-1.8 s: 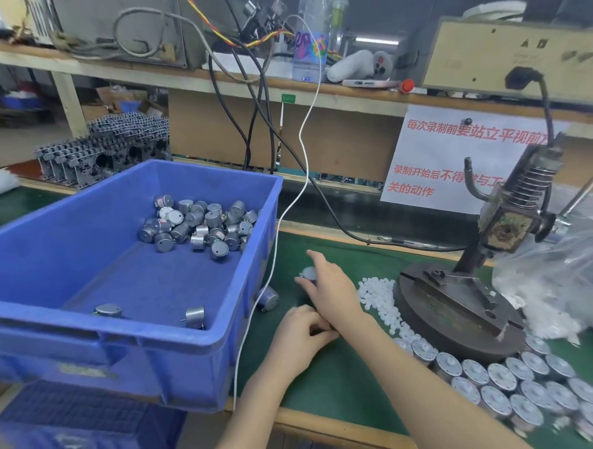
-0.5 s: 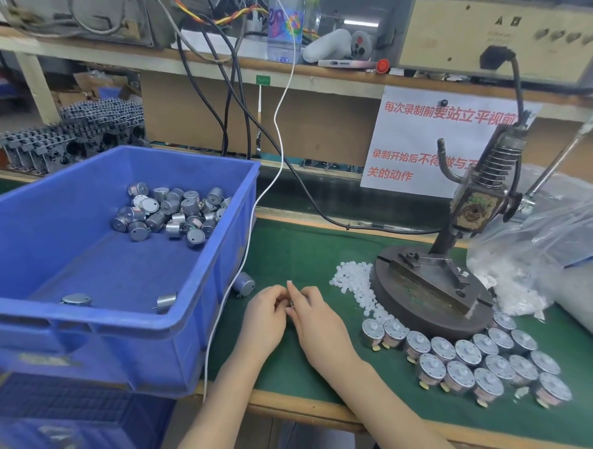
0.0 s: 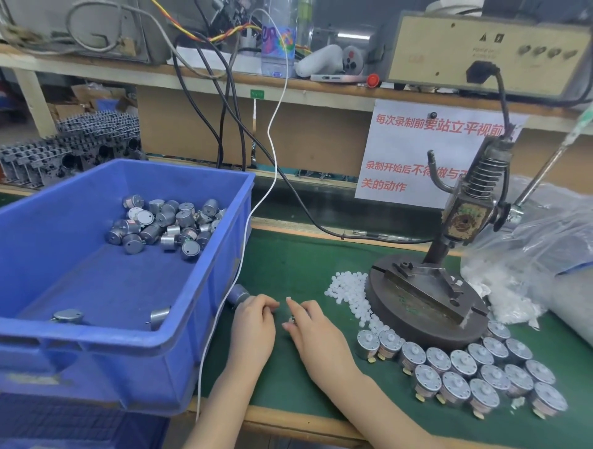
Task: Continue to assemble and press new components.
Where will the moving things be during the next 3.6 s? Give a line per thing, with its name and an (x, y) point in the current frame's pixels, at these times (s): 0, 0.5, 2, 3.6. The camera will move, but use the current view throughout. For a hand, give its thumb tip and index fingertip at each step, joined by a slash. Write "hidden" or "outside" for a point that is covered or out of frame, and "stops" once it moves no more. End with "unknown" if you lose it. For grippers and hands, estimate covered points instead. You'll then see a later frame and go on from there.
small silver motor: (293, 320) (332, 326) (431, 276) (551, 406)
metal press lever: (553, 159) (553, 159) outside (557, 154)
left hand: (260, 305)/(273, 302) (264, 309)/(277, 307) (331, 293)/(330, 272) (337, 300)/(335, 303)
right hand: (283, 317)/(285, 289) (320, 325)/(318, 295) (531, 168)/(543, 161) (518, 402)/(531, 378)

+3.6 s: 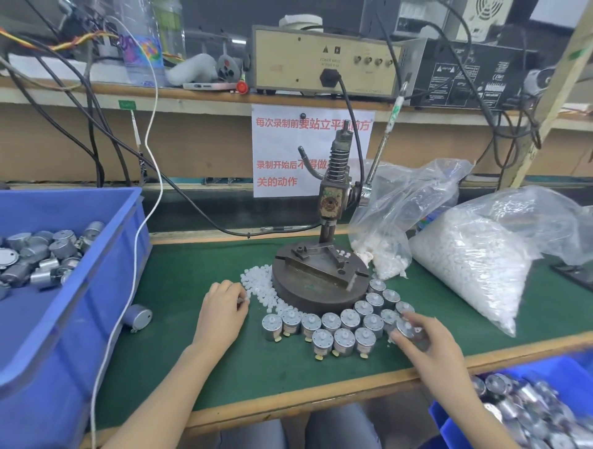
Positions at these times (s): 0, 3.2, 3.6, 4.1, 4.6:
small silver motor: (409, 331) (382, 343) stops
small silver motor: (137, 318) (225, 325) (225, 324) hidden hidden
right hand: (390, 336)/(396, 315) (226, 315)/(230, 287) (226, 315)/(231, 287) unknown

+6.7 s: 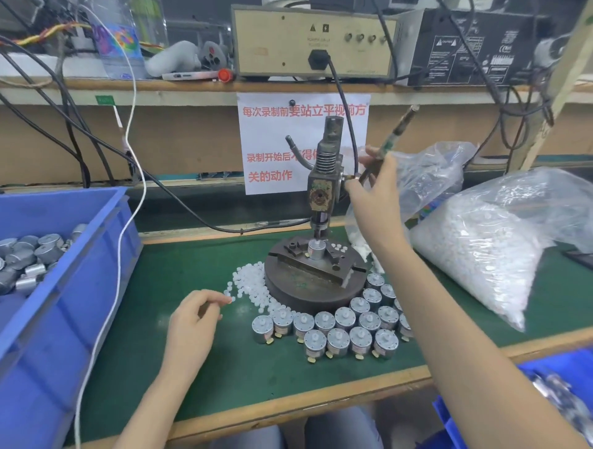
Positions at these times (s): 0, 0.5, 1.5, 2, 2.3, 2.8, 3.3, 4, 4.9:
small silver motor: (317, 248) (317, 248) (411, 325) hidden hidden hidden hidden hidden hidden
metal press lever: (387, 146) (381, 115) stops
handful of silver motors: hidden hidden hidden (398, 305) (389, 308) (394, 306) (411, 296) (538, 325) outside
left hand: (211, 305)/(230, 300) (268, 305)/(275, 291) (304, 329)/(297, 317) (390, 351)/(372, 333) (392, 349)/(374, 331) (390, 348)/(373, 329) (391, 349)/(375, 331) (385, 353)/(375, 338) (389, 348)/(374, 338)
right hand: (348, 180)/(358, 155) (312, 248)/(323, 236) (387, 328)/(399, 288) (372, 310)/(392, 294) (371, 312)/(390, 303) (376, 307)/(394, 302) (393, 290)/(405, 298) (561, 293)/(534, 297) outside

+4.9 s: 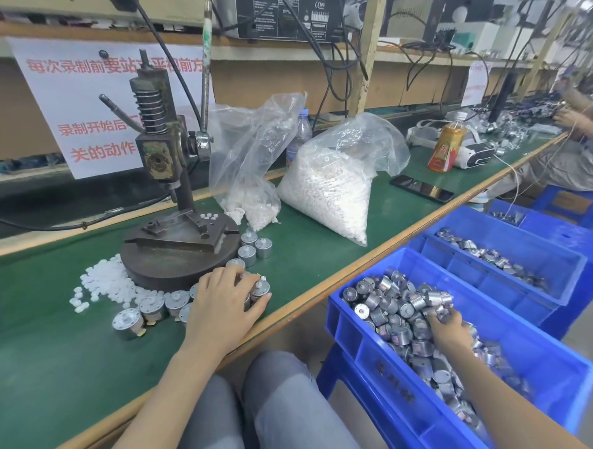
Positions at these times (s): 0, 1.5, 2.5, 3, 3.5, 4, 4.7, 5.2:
handful of silver motors: hidden (233, 281) (226, 283) (227, 272) (249, 258) (418, 296) (450, 314) hidden
left hand: (264, 294)/(253, 290) (199, 284)/(211, 279) (193, 290)/(207, 279) (196, 287)/(206, 279) (208, 290)/(213, 283) (208, 288)/(212, 286) (208, 289)/(212, 289) (209, 294)/(212, 291)
right hand: (428, 311)/(448, 313) (218, 306)/(227, 263) (211, 295)/(217, 278) (206, 281)/(220, 266) (237, 229)/(238, 236) (420, 265)/(417, 274) (437, 307)/(457, 307) (298, 260)/(312, 229)

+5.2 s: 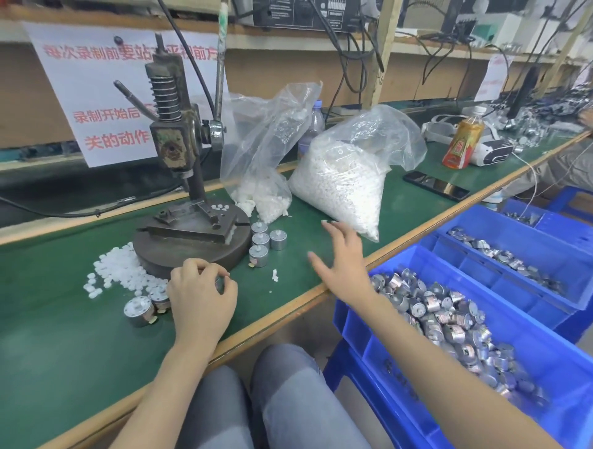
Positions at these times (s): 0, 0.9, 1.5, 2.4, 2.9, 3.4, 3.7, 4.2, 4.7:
handful of silver motors: (265, 243) (261, 239) (272, 230) (451, 310) (439, 313) hidden hidden hidden hidden
handful of silver motors: hidden (204, 285) (227, 279) (251, 264) (256, 266) (254, 273) (241, 280) (225, 278) (246, 255)
handful of silver motors: (146, 306) (161, 293) (197, 293) hidden hidden hidden (231, 311) (227, 312) (226, 308)
left hand: (220, 285)/(223, 282) (225, 290)/(175, 265) (233, 312)/(221, 284) (258, 288)/(253, 279) (261, 289)/(258, 277) (234, 270)/(243, 257) (210, 262)/(224, 254) (196, 266)/(208, 256) (243, 308)/(232, 297)
right hand: (309, 254)/(324, 223) (250, 245)/(254, 222) (257, 232)/(270, 224) (432, 304)/(444, 306) (420, 317)/(440, 297) (254, 304)/(262, 252) (233, 299)/(234, 253) (220, 288)/(221, 265) (226, 265)/(244, 249)

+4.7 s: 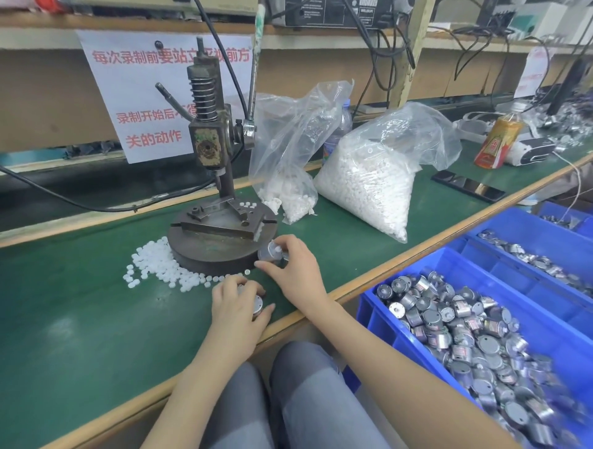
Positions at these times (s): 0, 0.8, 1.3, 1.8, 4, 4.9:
handful of silver motors: (273, 252) (479, 280) (469, 300) hidden hidden hidden
handful of silver motors: (254, 303) (461, 288) (429, 285) hidden hidden hidden
three silver motors: hidden hidden hidden hidden outside (115, 245)
left hand: (270, 304)/(259, 293) (467, 285)/(458, 279) (459, 299)/(441, 276) (336, 231)/(345, 244) outside (126, 246)/(119, 238)
right hand: (255, 261)/(271, 245) (459, 278)/(479, 276) (466, 290)/(481, 284) (337, 209)/(330, 190) (90, 284)/(75, 290) (115, 278)/(105, 292)

